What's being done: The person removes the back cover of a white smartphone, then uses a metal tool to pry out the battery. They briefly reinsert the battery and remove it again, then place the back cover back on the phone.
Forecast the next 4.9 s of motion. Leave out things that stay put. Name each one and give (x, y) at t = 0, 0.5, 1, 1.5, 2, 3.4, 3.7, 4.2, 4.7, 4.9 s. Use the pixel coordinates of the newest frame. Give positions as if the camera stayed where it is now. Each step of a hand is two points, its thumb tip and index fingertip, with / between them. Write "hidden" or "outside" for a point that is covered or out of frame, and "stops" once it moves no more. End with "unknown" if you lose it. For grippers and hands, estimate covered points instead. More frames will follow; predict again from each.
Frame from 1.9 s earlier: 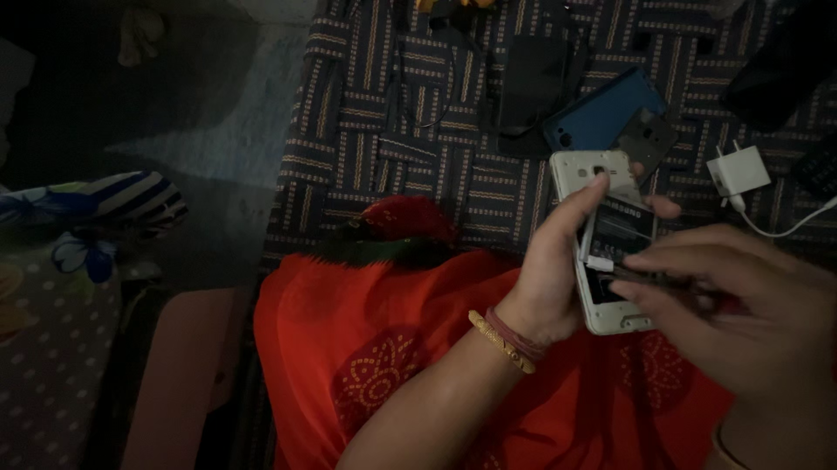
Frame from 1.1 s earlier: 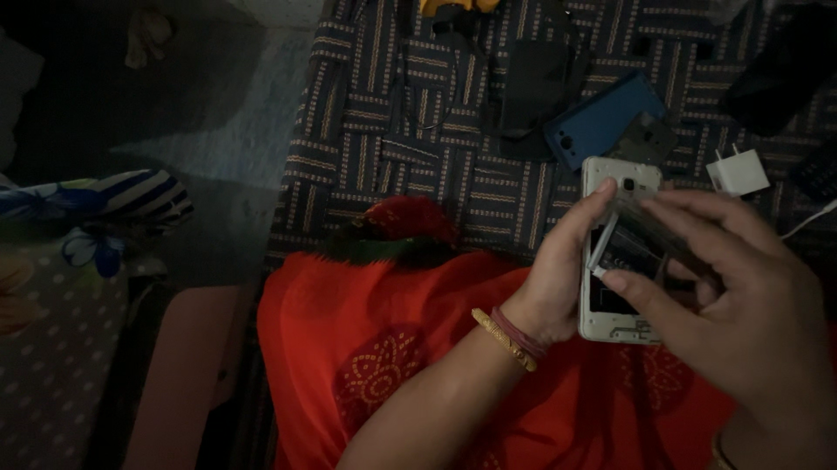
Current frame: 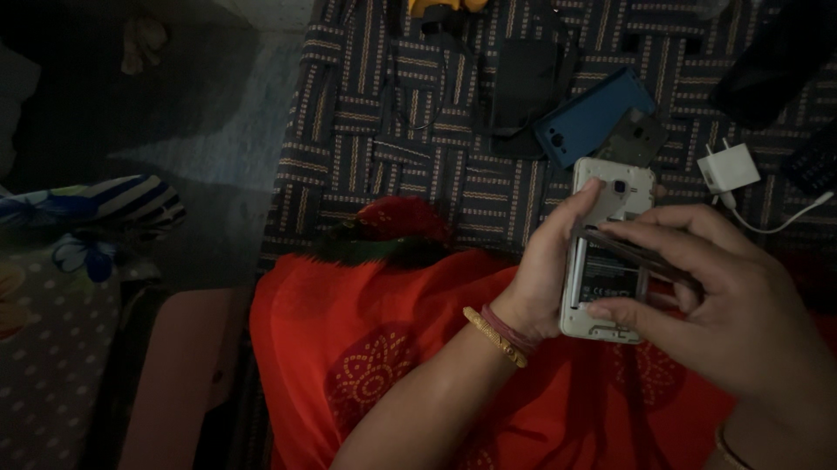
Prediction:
white smartphone: (607, 251) (611, 236) (589, 222) (604, 214) (631, 212) (636, 200) (643, 199) (664, 198) (648, 200) (645, 198)
black Samsung battery: (607, 273) (607, 266) (594, 248) (605, 247) (633, 240) (640, 224) (643, 225) (662, 227) (647, 226) (643, 224)
thin metal pry tool: (647, 257) (674, 225) (708, 185) (702, 206) (726, 204) (702, 221) (709, 222) (740, 216) (716, 234) (706, 230)
left hand: (583, 184)/(647, 224) (570, 180)/(650, 190) (559, 167)/(628, 169) (576, 173)/(619, 183) (586, 198)/(626, 197) (605, 198)/(620, 188) (612, 203)/(626, 183) (634, 208)/(646, 185) (630, 211)/(636, 181) (625, 213)/(632, 187)
right hand: (609, 314)/(614, 233) (818, 214)/(767, 213) (676, 214)/(662, 181) (649, 224)/(629, 213) (677, 218)/(655, 211) (645, 249)/(656, 201) (677, 235)/(668, 204) (701, 227)/(682, 211) (683, 233)/(673, 205) (678, 233)/(671, 200)

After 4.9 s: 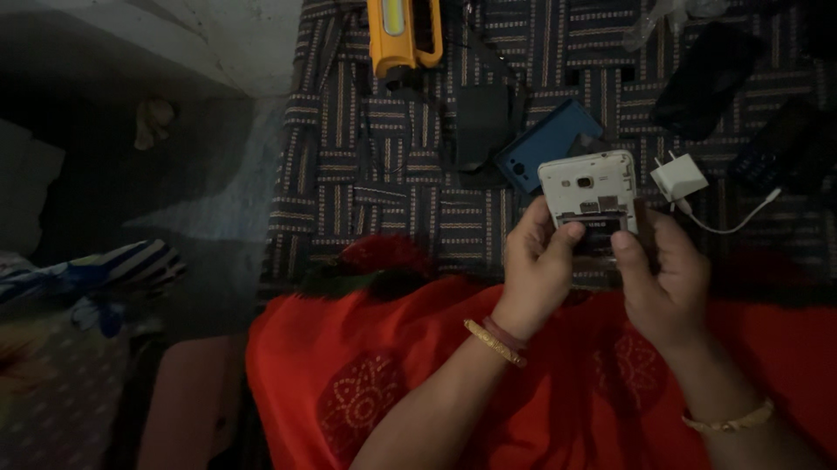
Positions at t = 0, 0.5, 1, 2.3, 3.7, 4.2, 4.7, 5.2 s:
white smartphone: (592, 209) (593, 203) (610, 203) (638, 215) (510, 212) (531, 219) stops
black Samsung battery: (594, 232) (595, 226) (605, 228) hidden (518, 223) (537, 234) stops
thin metal pry tool: (645, 232) (653, 214) (660, 198) (677, 202) hidden (680, 193) (661, 219) (700, 240)
left hand: (579, 224)/(582, 201) (579, 220)/(580, 199) (583, 222)/(582, 202) (620, 239)/(605, 221) (450, 185)/(513, 161) (472, 180)/(547, 164) (483, 180)/(554, 171) (484, 184)/(555, 178)
right hand: (622, 237)/(614, 209) (612, 218)/(607, 206) (628, 210)/(621, 221) (641, 222)/(633, 207) (706, 199)/(661, 191) (640, 206)/(633, 203) (614, 214)/(622, 203) (641, 218)/(649, 217)

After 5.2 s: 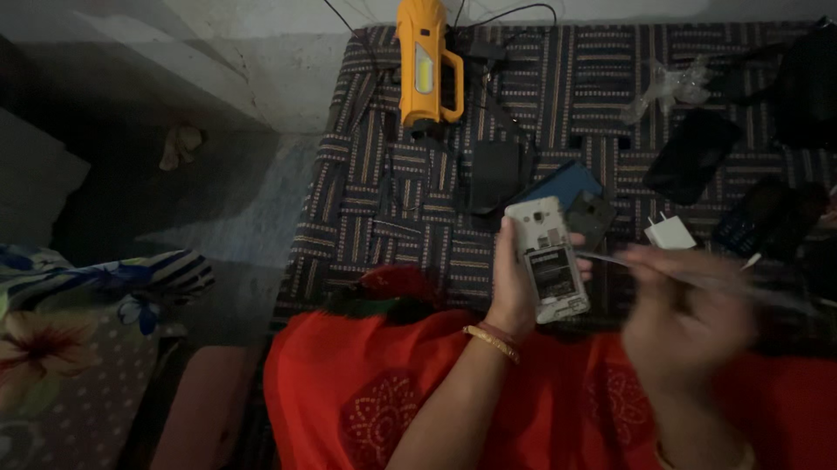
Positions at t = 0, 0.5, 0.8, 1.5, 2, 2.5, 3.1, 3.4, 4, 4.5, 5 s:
white smartphone: (547, 258) (544, 262) (544, 258) (553, 255) (570, 255) (559, 251) (586, 240) (594, 243) (546, 252) (523, 235) (576, 264)
black Samsung battery: (551, 273) (549, 277) (549, 272) (557, 272) (571, 279) (565, 273) (560, 272) (558, 272) (554, 271) (633, 269) (587, 276)
thin metal pry tool: (693, 278) (730, 300) (597, 255) (691, 237) (665, 229) hidden hidden hidden hidden hidden hidden
left hand: (504, 223)/(566, 224) (497, 223)/(564, 226) (493, 221)/(560, 220) (499, 214)/(575, 210) (518, 211)/(596, 223) (508, 218)/(579, 212) (570, 237)/(593, 212) (585, 248)/(603, 219) (508, 217)/(559, 217) (472, 204)/(528, 188) (534, 209)/(597, 220)
right hand: (644, 257)/(651, 258) (684, 266)/(681, 262) (582, 251)/(581, 257) (681, 235)/(669, 243) (651, 243)/(634, 243) (593, 253)/(582, 250) (607, 251)/(576, 244) (612, 255)/(582, 253) (570, 259)/(576, 232) (620, 270)/(624, 252) (614, 269)/(617, 261)

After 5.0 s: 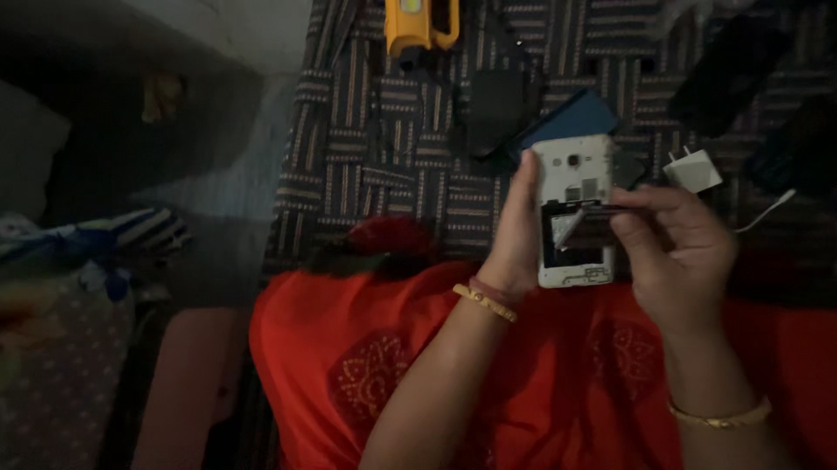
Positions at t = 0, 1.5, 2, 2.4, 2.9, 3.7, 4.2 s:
white smartphone: (574, 211) (562, 200) (572, 209) (636, 179) (617, 188) (592, 204) (683, 191)
black Samsung battery: (585, 226) (565, 227) (574, 234) (629, 208) (608, 217) (585, 223) (653, 217)
left hand: (524, 150)/(599, 160) (504, 154)/(585, 162) (518, 163)/(577, 171) (591, 189)/(606, 182) (581, 194)/(588, 193) (564, 193)/(570, 195) (624, 205)/(626, 185)
right hand: (616, 216)/(620, 206) (613, 207)/(609, 182) (599, 206)/(577, 200) (657, 188)/(647, 170) (633, 200)/(634, 184) (601, 218)/(615, 204) (666, 211)/(676, 189)

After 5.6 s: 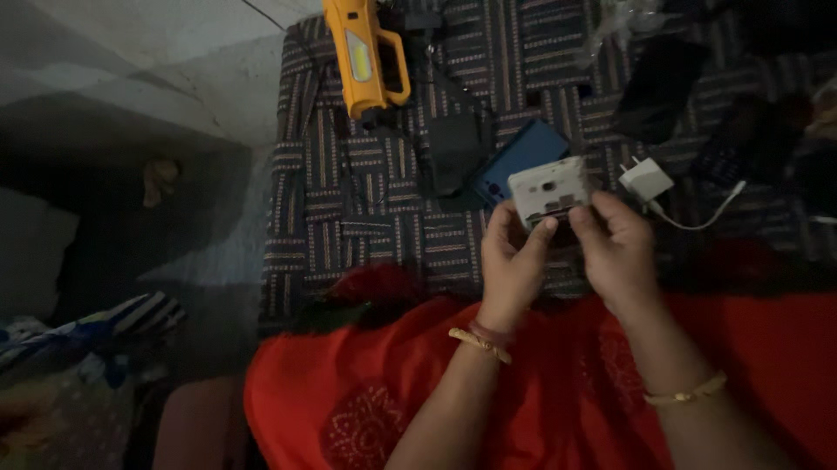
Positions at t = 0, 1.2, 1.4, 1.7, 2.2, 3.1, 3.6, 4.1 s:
white smartphone: (553, 206) (558, 197) (545, 196) (533, 195) (545, 218) (448, 216) (528, 238) (525, 251)
black Samsung battery: (560, 228) (559, 219) (551, 219) (541, 216) (562, 221) (458, 210) (541, 237) (540, 254)
thin metal pry tool: hidden hidden hidden hidden hidden (552, 217) (613, 210) (560, 239)
left hand: (552, 219)/(542, 206) (541, 211)/(542, 197) (527, 208)/(530, 197) (505, 204)/(516, 192) (508, 203)/(502, 192) (419, 230)/(408, 228) (495, 234)/(490, 225) (486, 248)/(477, 226)
right hand: (576, 211)/(571, 199) (577, 194)/(567, 183) (566, 206)/(566, 178) (560, 229)/(559, 195) (590, 198)/(585, 182) (562, 236)/(565, 223) (625, 188)/(647, 171) (545, 238)/(555, 226)

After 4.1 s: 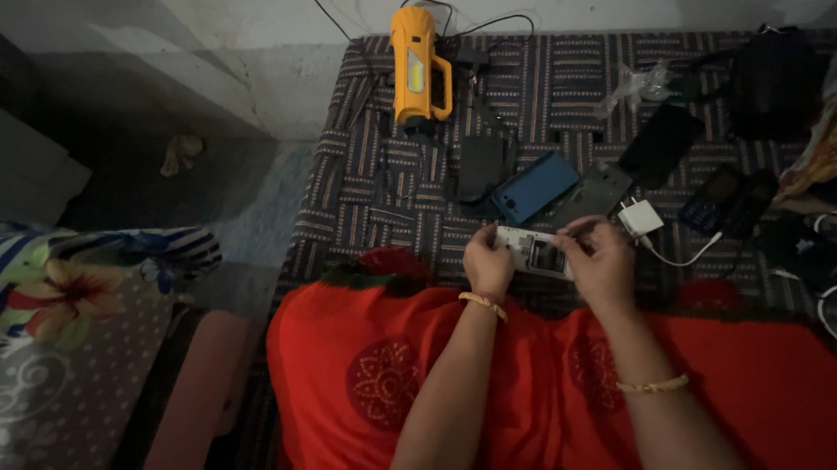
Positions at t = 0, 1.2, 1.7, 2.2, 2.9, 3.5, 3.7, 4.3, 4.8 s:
white smartphone: (534, 252) (539, 256) (535, 253) (534, 250) (534, 246) (536, 246) (536, 241) (568, 224) (617, 179)
black Samsung battery: (547, 256) (550, 258) (547, 254) (541, 252) (544, 247) (542, 249) (546, 242) (579, 222) (634, 188)
thin metal pry tool: (570, 239) (646, 234) (566, 230) (551, 228) (553, 224) (553, 231) (566, 222) hidden hidden
left hand: (500, 244)/(494, 225) (519, 278)/(516, 231) (523, 273)/(515, 229) (518, 251)/(513, 225) (523, 264)/(516, 223) (517, 258)/(511, 222) (523, 262)/(517, 221) (552, 256)/(537, 208) (588, 186)/(539, 116)
right hand: (558, 237)/(568, 228) (613, 217)/(611, 222) (563, 225)/(564, 228) (549, 233)/(552, 241) (553, 232)/(555, 239) (545, 231)/(549, 238) (561, 228)/(569, 232) (611, 218)/(618, 215) (650, 203)/(648, 184)

